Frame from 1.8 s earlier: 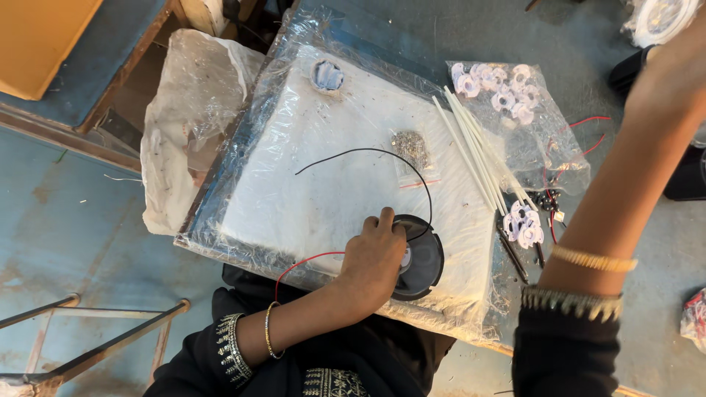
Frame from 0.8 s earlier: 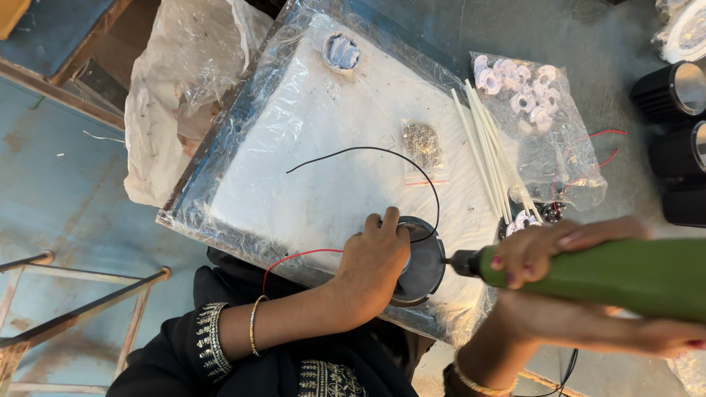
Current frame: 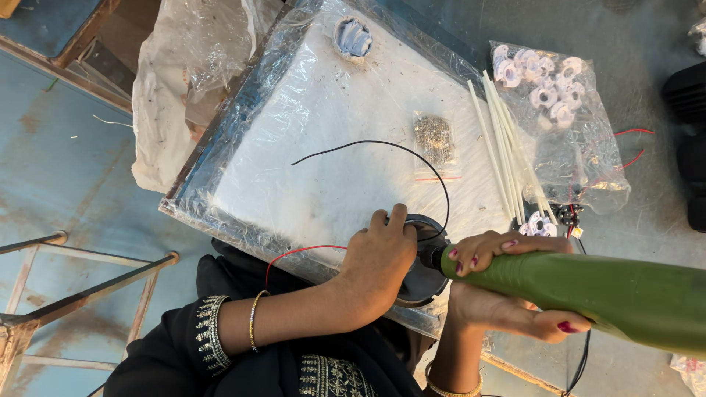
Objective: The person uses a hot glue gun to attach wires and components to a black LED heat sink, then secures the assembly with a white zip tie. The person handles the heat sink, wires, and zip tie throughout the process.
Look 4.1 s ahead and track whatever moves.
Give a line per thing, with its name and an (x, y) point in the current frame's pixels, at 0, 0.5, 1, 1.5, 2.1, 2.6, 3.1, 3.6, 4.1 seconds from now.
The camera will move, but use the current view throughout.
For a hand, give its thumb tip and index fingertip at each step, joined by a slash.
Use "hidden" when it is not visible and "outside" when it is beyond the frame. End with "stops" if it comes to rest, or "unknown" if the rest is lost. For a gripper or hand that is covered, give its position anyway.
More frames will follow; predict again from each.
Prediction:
green electric screwdriver: (585, 289) (575, 298) (569, 296) (564, 288) (659, 271) (685, 265) (675, 272) outside outside
left hand: (385, 267)/(392, 242) (396, 262)/(400, 246) (397, 265)/(400, 249) (401, 263)/(402, 248) (457, 216)/(453, 208) (436, 171)/(446, 165) (439, 157)/(441, 163) (442, 157)/(438, 159) (438, 173)/(435, 163)
right hand: (580, 334)/(515, 252) (578, 358)/(507, 255) (601, 367)/(512, 256) (576, 352)/(502, 251) outside/(623, 256) (684, 322)/(583, 237) (696, 329)/(590, 242) outside/(656, 196) (623, 209)/(680, 157)

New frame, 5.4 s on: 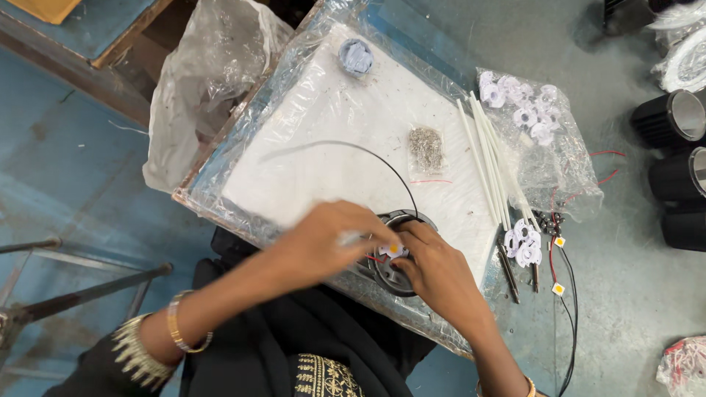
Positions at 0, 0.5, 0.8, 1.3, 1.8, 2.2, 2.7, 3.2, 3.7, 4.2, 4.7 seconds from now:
green electric screwdriver: outside outside outside outside outside outside (595, 241) (586, 258) (550, 260) (542, 254) (523, 260)
left hand: (375, 236)/(384, 226) (394, 247)/(400, 249) (395, 248)/(401, 249) (397, 248)/(404, 250) (380, 229)/(389, 223) (387, 240)/(382, 231) (403, 254)/(399, 242) (404, 259)/(398, 251) (377, 255)/(377, 253) (371, 244)/(383, 237) (379, 298)/(410, 214)
right hand: (395, 264)/(394, 235) (401, 266)/(399, 242) (405, 267)/(401, 244) (407, 270)/(404, 244) (569, 185)/(571, 167) outside outside/(570, 232) (664, 331)/(536, 245) (561, 304)/(486, 237) (551, 298)/(475, 239) (461, 245)/(475, 232)

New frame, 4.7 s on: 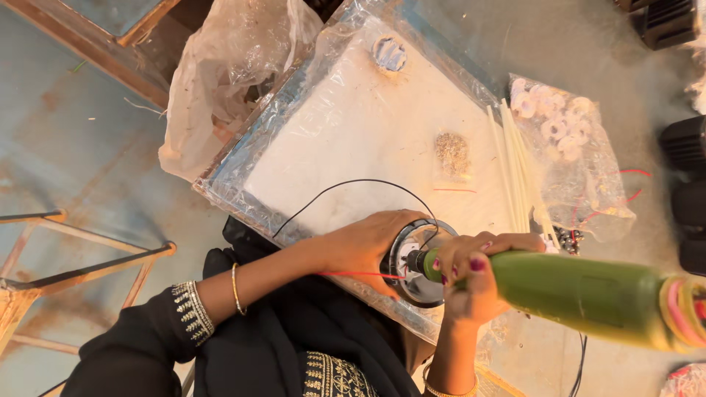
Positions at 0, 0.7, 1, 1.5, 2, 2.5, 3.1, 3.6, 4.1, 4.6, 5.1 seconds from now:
green electric screwdriver: (563, 290) (569, 255) (618, 259) (571, 258) (555, 285) (582, 266) (554, 261) (703, 222) (683, 92) stops
black heat sink with wired LED: (421, 262) (422, 255) (422, 252) (421, 255) (420, 258) (421, 256) (419, 256) (413, 253) (399, 252) (401, 257) (413, 262)
white plastic LED holder: (409, 257) (409, 253) (411, 251) (407, 255) (407, 255) (410, 254) (407, 252) (406, 252) (395, 251) (397, 254) (403, 257)
black screwdriver bit: (522, 287) (522, 287) (522, 287) (522, 287) (522, 287) (522, 287) (522, 287) (522, 287) (522, 287) (517, 280) (512, 274)
left hand: (389, 302)/(428, 219) (395, 288)/(424, 214) (394, 286)/(423, 211) (393, 290)/(422, 213) (393, 295)/(423, 215) (396, 291)/(424, 213) (393, 292)/(422, 210) (387, 287)/(415, 213) (368, 282)/(400, 213) (369, 287)/(403, 216) (376, 299)/(412, 220)
right hand: (486, 260)/(499, 247) (492, 237)/(511, 228) (594, 285)/(554, 233) (584, 304)/(497, 240) (555, 324)/(489, 249) (600, 323)/(514, 247) (561, 311)/(491, 238) outside/(615, 214) (618, 250)/(621, 221) (502, 282)/(512, 278) (514, 280)/(523, 270)

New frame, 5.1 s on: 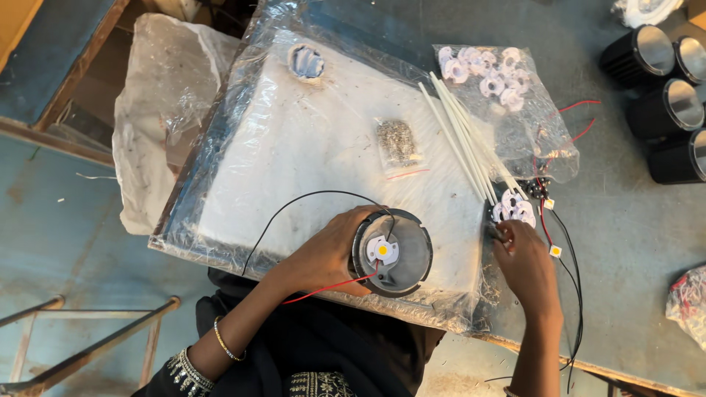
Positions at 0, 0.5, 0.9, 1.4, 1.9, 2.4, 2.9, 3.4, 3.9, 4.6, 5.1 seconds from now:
green electric screwdriver: (579, 22) (579, 22) (579, 22) (579, 22) (579, 22) (579, 22) (579, 22) (579, 22) outside (556, 244) (543, 244)
black screwdriver bit: (496, 234) (406, 254) (409, 253) (408, 254) (402, 256) (494, 229) (506, 227) (500, 230) hidden hidden hidden
left hand: (368, 297)/(382, 212) (382, 296)/(389, 211) (386, 299)/(393, 212) (387, 299)/(394, 211) (387, 299)/(395, 210) (387, 299)/(396, 212) (380, 298)/(390, 213) (377, 289)/(386, 208) (378, 280)/(391, 204) (387, 302)/(396, 215) (384, 308)/(395, 218)
right hand: (500, 239)/(506, 227) (412, 259)/(422, 241) (411, 257)/(422, 242) (412, 262)/(419, 241) (423, 265)/(399, 241) (511, 240)/(510, 226) (517, 242)/(520, 232) (568, 105)/(584, 96) outside (620, 316)/(532, 227) (592, 290)/(515, 229)

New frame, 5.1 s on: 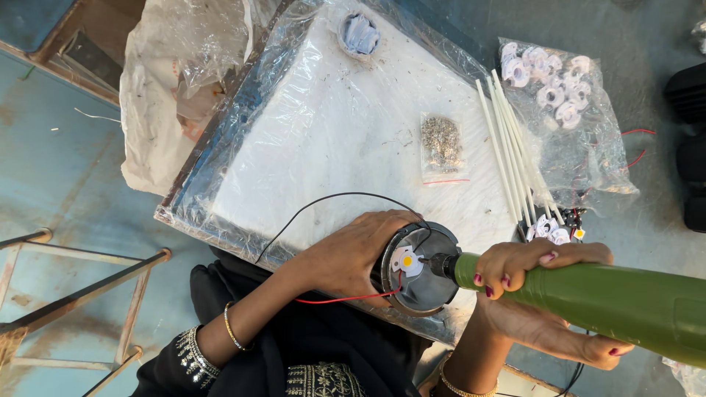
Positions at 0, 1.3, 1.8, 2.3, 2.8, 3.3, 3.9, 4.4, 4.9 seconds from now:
green electric screwdriver: (596, 298) (574, 308) (577, 314) (617, 292) (611, 259) (587, 254) (609, 252) (656, 243) (650, 241)
black heat sink with wired LED: (420, 268) (421, 268) (420, 266) (419, 263) (416, 251) (412, 249) (411, 245) (417, 262) (417, 262)
white plastic LED holder: (406, 261) (406, 260) (405, 258) (406, 259) hidden hidden (408, 248) (411, 244) (381, 141)
left hand: (391, 313)/(418, 222) (397, 309)/(423, 221) (395, 309)/(422, 220) (378, 261)/(398, 227) (386, 255)/(389, 226) (392, 261)/(394, 222) (396, 259)/(395, 214) (406, 259)/(395, 221) (400, 140)/(392, 136)
right hand: (636, 355)/(552, 263) (532, 306)/(535, 268) (521, 305)/(526, 269) (646, 332)/(600, 256) (605, 305)/(529, 235) (577, 291)/(508, 230) (616, 297)/(530, 225) outside/(599, 229) (677, 302)/(566, 226)

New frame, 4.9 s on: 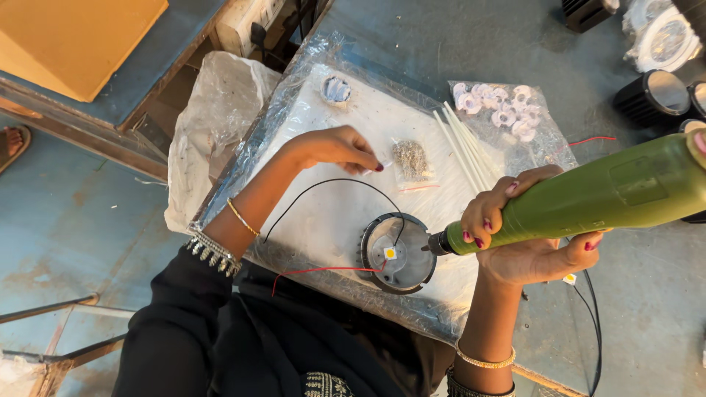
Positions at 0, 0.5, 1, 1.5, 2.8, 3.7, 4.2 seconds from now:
green electric screwdriver: (579, 198) (580, 194) (581, 197) (579, 203) (575, 202) (570, 222) (584, 218)
white plastic LED holder: (367, 169) (372, 158) (380, 159) (402, 267) (394, 260) (390, 256) (390, 256)
left hand: (382, 165)/(378, 166) (374, 142)/(382, 162) (380, 168)/(373, 170) (395, 275)/(383, 254) (390, 260)/(375, 247) (345, 161)/(342, 153) (355, 152)/(350, 149)
right hand: (607, 241)/(516, 204) (591, 233)/(511, 200) (590, 236)/(512, 203) (592, 245)/(512, 204) (578, 247)/(499, 203) (597, 269)/(498, 224) (611, 263)/(512, 228)

